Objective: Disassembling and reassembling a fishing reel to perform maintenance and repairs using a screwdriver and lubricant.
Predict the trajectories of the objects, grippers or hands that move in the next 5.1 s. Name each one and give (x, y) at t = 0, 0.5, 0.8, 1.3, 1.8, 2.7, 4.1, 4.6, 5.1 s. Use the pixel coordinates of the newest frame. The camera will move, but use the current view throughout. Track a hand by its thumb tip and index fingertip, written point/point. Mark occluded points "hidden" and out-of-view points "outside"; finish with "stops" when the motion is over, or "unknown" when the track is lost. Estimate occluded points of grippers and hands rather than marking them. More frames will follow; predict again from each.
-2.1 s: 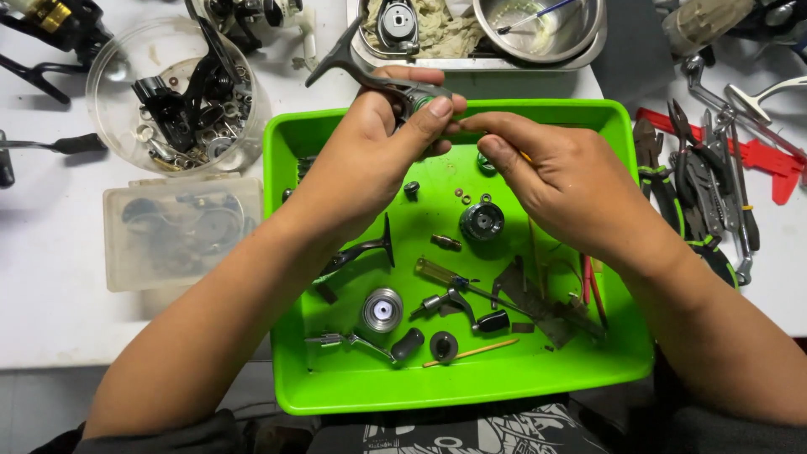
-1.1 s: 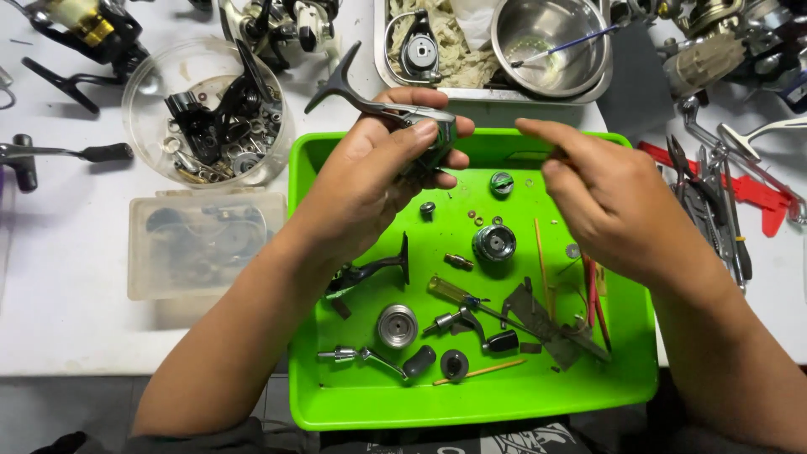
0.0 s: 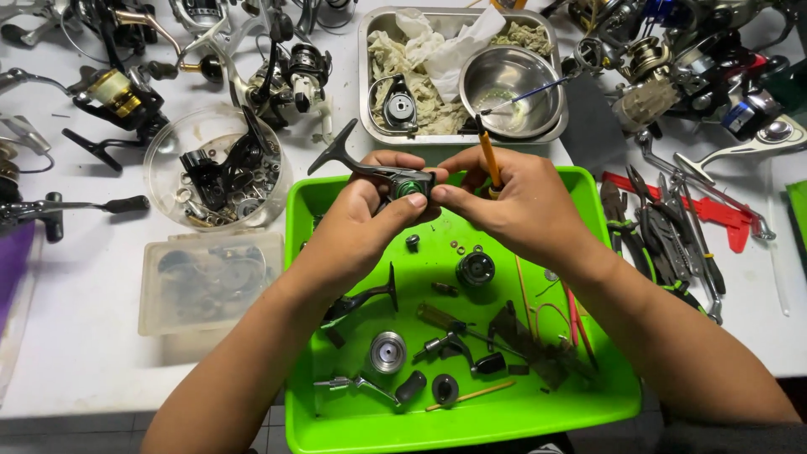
dark gray fishing reel body: (398, 182) (410, 190) (392, 178) (397, 180) (397, 186) (402, 197) (408, 198) (405, 196) (401, 192)
yellow screwdriver with orange shaft: (494, 174) (539, 146) (534, 152) (559, 164) (538, 237) (496, 248) (489, 235) (497, 235) (489, 235)
small green and black reel trim cover: (430, 187) (459, 167) (489, 163) (469, 192) stops
left hand: (421, 199)/(422, 170) (429, 208)/(441, 180) (407, 187)/(415, 162) (405, 184)/(418, 162) (434, 206)/(433, 162) (429, 216)/(431, 172) (423, 215)/(421, 168) stops
right hand: (435, 192)/(439, 182) (475, 166)/(477, 161) (503, 164)/(502, 159) (547, 185)/(536, 144) (535, 277)/(529, 220) (502, 278)/(492, 235) (501, 253)/(489, 217) (497, 254)/(492, 229) (496, 255)/(493, 221)

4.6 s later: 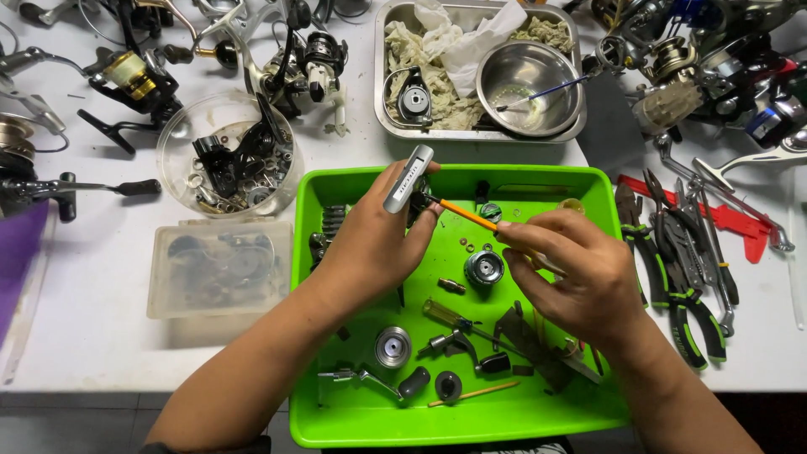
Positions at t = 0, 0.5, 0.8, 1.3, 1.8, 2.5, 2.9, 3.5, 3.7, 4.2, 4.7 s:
dark gray fishing reel body: (415, 190) (411, 186) (413, 188) (417, 189) (419, 189) (418, 191) (421, 191) (426, 185) stops
yellow screwdriver with orange shaft: (507, 235) (499, 234) (502, 230) (503, 230) (502, 233) (504, 231) (503, 230) (505, 229) (506, 230) (508, 228) (556, 220)
left hand: (437, 210)/(436, 168) (436, 211)/(433, 167) (434, 210)/(433, 167) (436, 210)/(436, 165) (435, 207)/(438, 160) (425, 216)/(436, 154) (427, 217)/(433, 156) (435, 211)/(433, 147) (435, 215)/(438, 141) (434, 215)/(437, 129) (435, 213)/(436, 133)
right hand: (507, 253)/(503, 228) (505, 254)/(504, 220) (510, 255)/(510, 214) (513, 259)/(518, 201) (512, 261)/(518, 216) (507, 257)/(510, 221) (509, 255)/(507, 214) (511, 246)/(506, 226) (505, 254)/(502, 214) (513, 249)/(506, 219) (532, 236)/(540, 227)

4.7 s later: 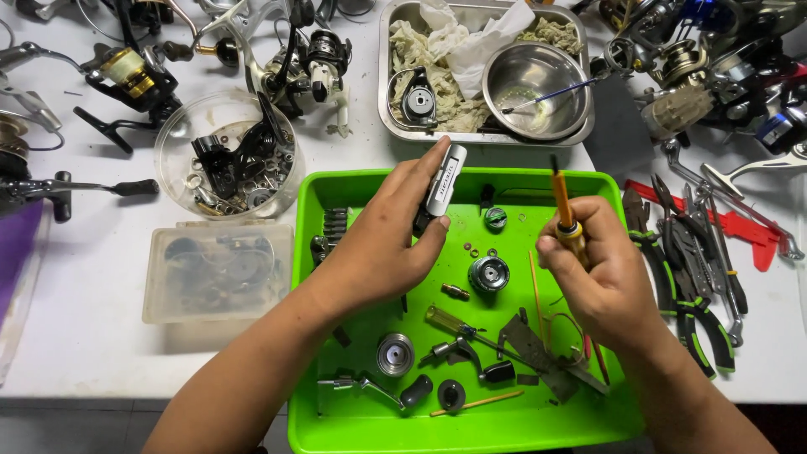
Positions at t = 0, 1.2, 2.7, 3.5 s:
dark gray fishing reel body: (440, 190) (430, 187) (409, 173) (415, 179)
yellow screwdriver with orange shaft: (569, 228) (482, 174) (473, 153) (476, 166)
left hand: (445, 220)/(446, 138) (435, 216)/(389, 110) (424, 206)/(343, 100) (427, 207)/(350, 101)
right hand: (544, 245)/(552, 235) (431, 187)/(457, 201) (417, 178)/(435, 184) (419, 178)/(440, 184)

